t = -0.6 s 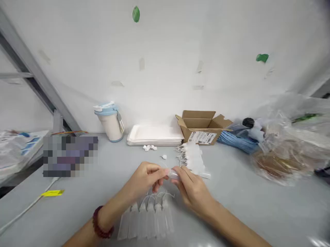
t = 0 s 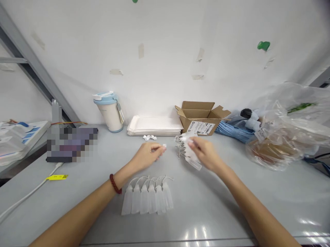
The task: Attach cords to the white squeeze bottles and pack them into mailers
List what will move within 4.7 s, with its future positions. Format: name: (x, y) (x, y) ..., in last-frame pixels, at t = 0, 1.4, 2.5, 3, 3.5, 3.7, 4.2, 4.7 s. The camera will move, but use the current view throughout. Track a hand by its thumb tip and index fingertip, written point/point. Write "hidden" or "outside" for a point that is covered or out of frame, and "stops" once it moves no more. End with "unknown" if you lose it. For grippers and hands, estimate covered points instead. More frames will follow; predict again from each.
white squeeze bottle: (168, 196) (168, 196) (172, 162) (172, 160) (173, 156) (172, 154) (175, 155) (176, 155)
small white cap: (164, 146) hidden (164, 156) (167, 155) (166, 153) (165, 152) (168, 152) (169, 154)
left hand: (165, 148)/(166, 155) (156, 150)/(162, 152) (166, 156)/(167, 154) (167, 154)/(169, 154) (167, 153)/(168, 152) (167, 152)/(167, 150) (169, 153)/(168, 150) (170, 154)/(167, 165)
right hand: (189, 143)/(187, 147) (189, 145)/(186, 148) (172, 167)/(176, 170) (173, 166)/(176, 171) (175, 160)/(173, 155) (174, 159)/(171, 156) (177, 148)/(176, 154) (179, 148)/(177, 151)

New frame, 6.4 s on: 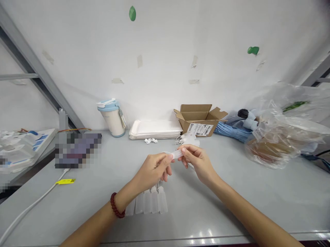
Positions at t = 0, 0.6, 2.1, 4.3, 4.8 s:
left hand: (173, 157)/(172, 168) (173, 158)/(171, 166) (168, 153)/(169, 167) (150, 145)/(152, 143) (149, 146)/(152, 145)
right hand: (181, 149)/(177, 151) (180, 150)/(182, 158) (175, 161)/(172, 152) unknown

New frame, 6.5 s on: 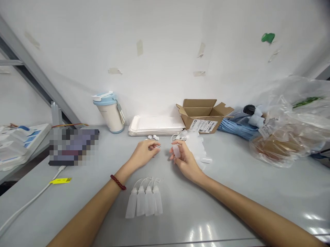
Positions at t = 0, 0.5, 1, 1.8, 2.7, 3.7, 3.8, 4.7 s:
white squeeze bottle: (176, 150) (178, 149) (178, 150) (173, 154) (175, 156) (170, 156) (170, 158) (176, 160)
small white cap: (157, 145) (166, 154) (165, 151) (169, 152) (172, 153) (166, 155) (166, 156) (172, 160)
left hand: (160, 150)/(161, 146) (170, 151)/(169, 151) (167, 147)/(167, 147) (169, 148)/(169, 147) (168, 154)/(173, 154) (167, 157)/(167, 156) (168, 157)/(168, 157) (173, 155)/(176, 160)
right hand: (176, 160)/(172, 145) (178, 147)/(174, 147) (178, 148)/(175, 150) (171, 153)/(170, 157) (169, 155)/(171, 162) (168, 157)/(169, 163) (168, 159)/(168, 165) (171, 166)/(167, 152)

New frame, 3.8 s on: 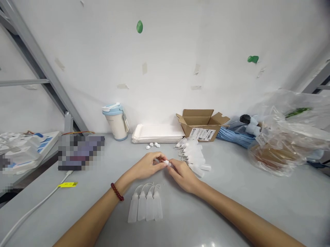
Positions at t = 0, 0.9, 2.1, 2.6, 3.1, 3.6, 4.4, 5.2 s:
white squeeze bottle: (170, 165) (175, 166) (169, 160) (170, 159) (172, 160) (171, 160) (171, 160) (193, 137)
left hand: (168, 163)/(168, 164) (173, 161)/(176, 166) (166, 152)/(162, 162) (166, 151)/(165, 162) (169, 159)/(169, 161) (168, 154)/(159, 166) (169, 155)/(161, 166) (148, 149)/(149, 147)
right hand: (168, 166)/(169, 171) (171, 171)/(167, 158) (175, 164)/(169, 159) (174, 163)/(170, 162) (177, 157)/(179, 167) (176, 159)/(175, 167) (175, 159)/(174, 164) (198, 137)/(194, 134)

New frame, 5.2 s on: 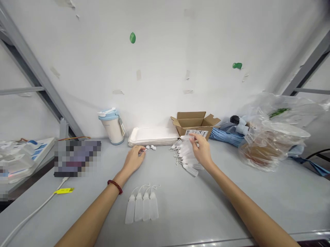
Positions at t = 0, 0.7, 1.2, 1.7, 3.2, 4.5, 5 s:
white squeeze bottle: (154, 207) (154, 207) (158, 204) (164, 165) (169, 167) (171, 171) (168, 162)
small white cap: hidden (144, 150) (149, 153) (156, 156) (165, 158) (164, 165) (162, 161)
left hand: (144, 152)/(146, 150) (145, 153)/(148, 149) (147, 157)/(150, 158) (159, 156)/(159, 154) (165, 160)/(165, 150) (168, 164)/(169, 167) (165, 157)/(163, 163)
right hand: (192, 139)/(188, 135) (161, 204)/(157, 211) (158, 212)/(153, 215) (167, 177)/(163, 178) (170, 166)/(172, 166) (169, 163)/(174, 165) (170, 161)/(173, 159)

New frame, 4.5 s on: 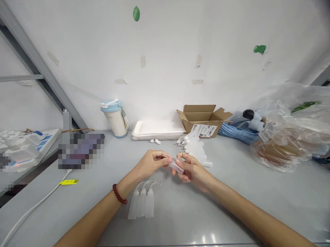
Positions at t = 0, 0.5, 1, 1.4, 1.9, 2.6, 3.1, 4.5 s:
white squeeze bottle: (176, 167) (173, 158) (175, 156) (175, 156) (177, 157) (178, 157) (175, 160) (190, 138)
left hand: (174, 160)/(175, 163) (171, 153)/(168, 159) (171, 154)/(171, 166) (174, 160)/(171, 166) (173, 157)/(169, 169) (175, 157)/(175, 172) (174, 160)/(171, 172) (155, 150)/(156, 145)
right hand: (175, 159)/(180, 162) (176, 157)/(179, 155) (179, 154)/(180, 156) (181, 151)/(180, 157) (182, 154)/(181, 158) (183, 149)/(185, 161) (178, 151)/(187, 163) (186, 160)/(177, 154)

